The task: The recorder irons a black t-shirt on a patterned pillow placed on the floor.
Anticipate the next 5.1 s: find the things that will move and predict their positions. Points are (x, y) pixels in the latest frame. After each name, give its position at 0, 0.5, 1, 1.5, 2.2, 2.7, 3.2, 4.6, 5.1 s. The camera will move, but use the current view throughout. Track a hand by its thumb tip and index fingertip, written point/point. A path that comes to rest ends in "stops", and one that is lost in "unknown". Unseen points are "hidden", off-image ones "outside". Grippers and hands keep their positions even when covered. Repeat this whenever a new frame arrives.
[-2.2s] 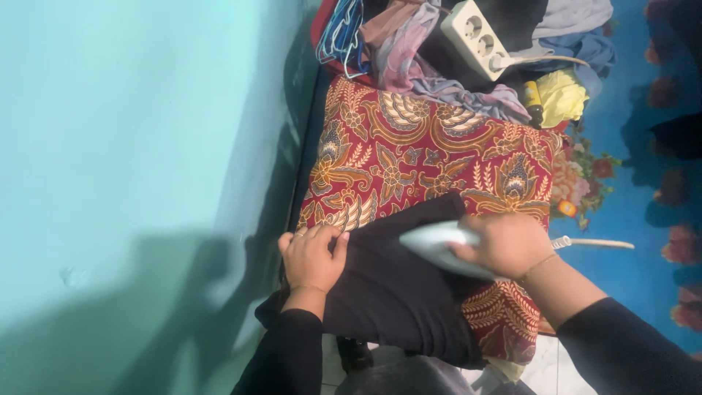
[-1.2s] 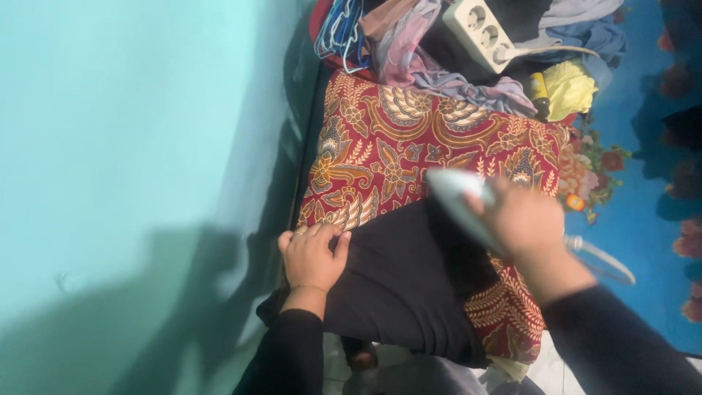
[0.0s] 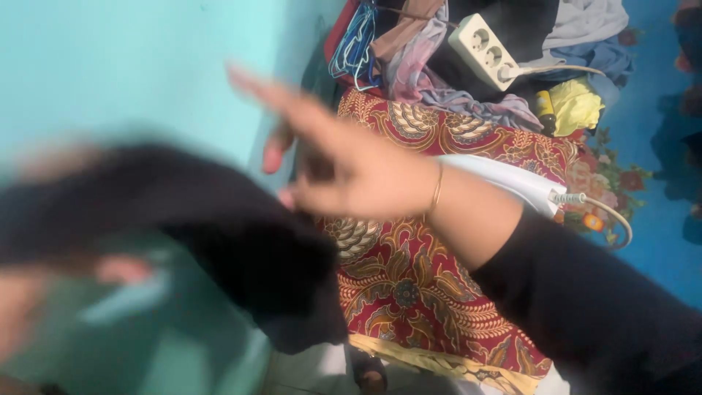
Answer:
white electric iron: (505, 182) (505, 182) (505, 182) (505, 182) (505, 182) (505, 182) (505, 182) (481, 175) (452, 243)
black t-shirt with red print: (197, 225) (339, 177) (360, 225) (374, 237) (370, 240) (371, 242) (359, 245) (376, 238) (366, 237)
left hand: (144, 284)/(176, 238) (321, 250)/(293, 188) (339, 266)/(320, 244) (353, 286)/(321, 257) (344, 282)/(315, 257) (334, 269)/(310, 249) (319, 276)/(313, 258) (335, 288)/(318, 265) (335, 284)/(316, 262)
right hand: (297, 198)/(236, 101) (464, 189)/(464, 182) (423, 233)/(439, 216) (465, 254)/(478, 255) (433, 222)/(442, 218) (442, 212)/(450, 212) (433, 254)/(452, 249) (473, 172)/(496, 162) (446, 260)/(465, 236)

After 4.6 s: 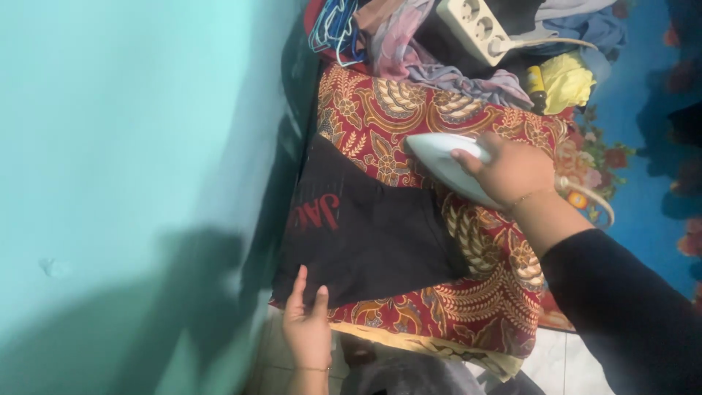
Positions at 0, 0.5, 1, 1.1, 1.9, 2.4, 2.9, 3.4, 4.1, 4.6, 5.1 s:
white electric iron: (466, 168) (447, 241) (437, 227) (431, 252) (467, 177) (488, 192) (509, 207) stops
black t-shirt with red print: (362, 236) (352, 235) (350, 235) (350, 233) (336, 240) outside hidden hidden outside outside (408, 317)
left hand: (323, 291)/(304, 269) (323, 287)/(301, 265) (326, 289)/(306, 268) (324, 289)/(305, 269) (300, 293)/(246, 261) unknown
right hand: (458, 160)/(481, 147) (435, 254)/(454, 228) (431, 236)/(449, 212) (427, 260)/(442, 232) (457, 172)/(487, 157) (493, 357)/(421, 193) (674, 289)/(637, 238) unknown

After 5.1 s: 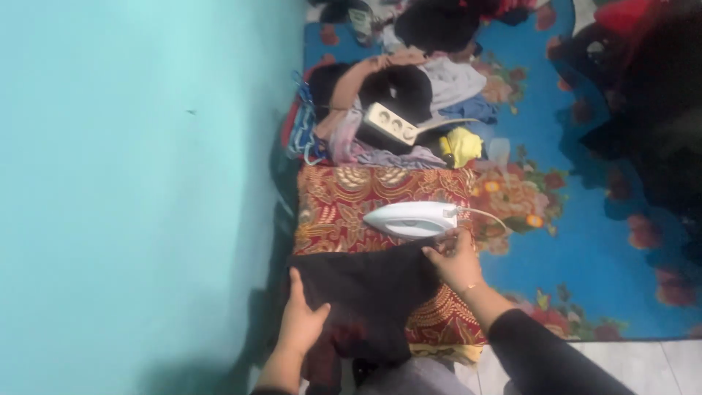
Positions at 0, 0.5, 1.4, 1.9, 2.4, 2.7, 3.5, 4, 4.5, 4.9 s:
white electric iron: (415, 218) (415, 218) (415, 218) (415, 218) (402, 202) (405, 234) (371, 261) (395, 268) (394, 266) (375, 273)
black t-shirt with red print: (360, 298) (357, 283) (359, 285) (354, 280) (356, 284) (356, 287) (347, 286) (350, 287) (350, 289) (344, 292)
left hand: (326, 303)/(287, 267) (331, 277)/(297, 256) (326, 271)/(314, 259) (322, 279)/(301, 256) stops
right hand: (430, 254)/(447, 233) (408, 274)/(420, 269) (410, 245)/(425, 244) (405, 283)/(406, 272) (389, 202)/(410, 189) (400, 235)/(417, 226) (368, 256)/(386, 252) (390, 256)/(407, 247) (391, 255)/(409, 248) (375, 269)/(390, 259)

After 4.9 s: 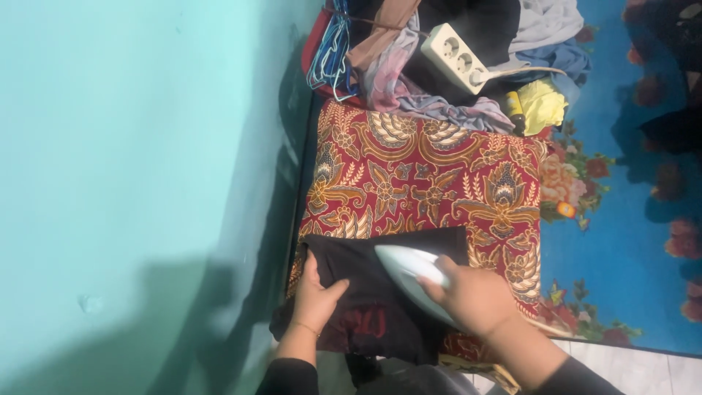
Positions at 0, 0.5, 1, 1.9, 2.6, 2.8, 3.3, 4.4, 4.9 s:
white electric iron: (423, 282) (467, 198) (493, 216) stops
black t-shirt with red print: (373, 294) (386, 290) (373, 298) (205, 213) (326, 285) (186, 174) (342, 239) (357, 246) (368, 251)
left hand: (348, 280)/(319, 243) (327, 278)/(301, 256) (321, 304)/(317, 288) unknown
right hand: (424, 277)/(442, 264) (458, 203)/(464, 187) (433, 252)/(419, 237) (509, 95)/(499, 95) (420, 215)/(424, 203) (375, 94)/(377, 81) (464, 232)/(470, 220) (428, 183)/(432, 182) (470, 262)/(484, 263)

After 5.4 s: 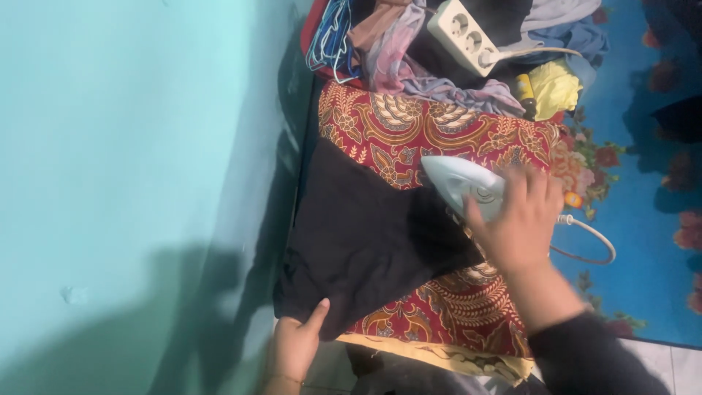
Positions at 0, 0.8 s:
white electric iron: (479, 195) (410, 239)
left hand: (325, 301)/(315, 310) (326, 299)/(314, 334)
right hand: (469, 201)/(499, 179) (412, 221)/(428, 218)

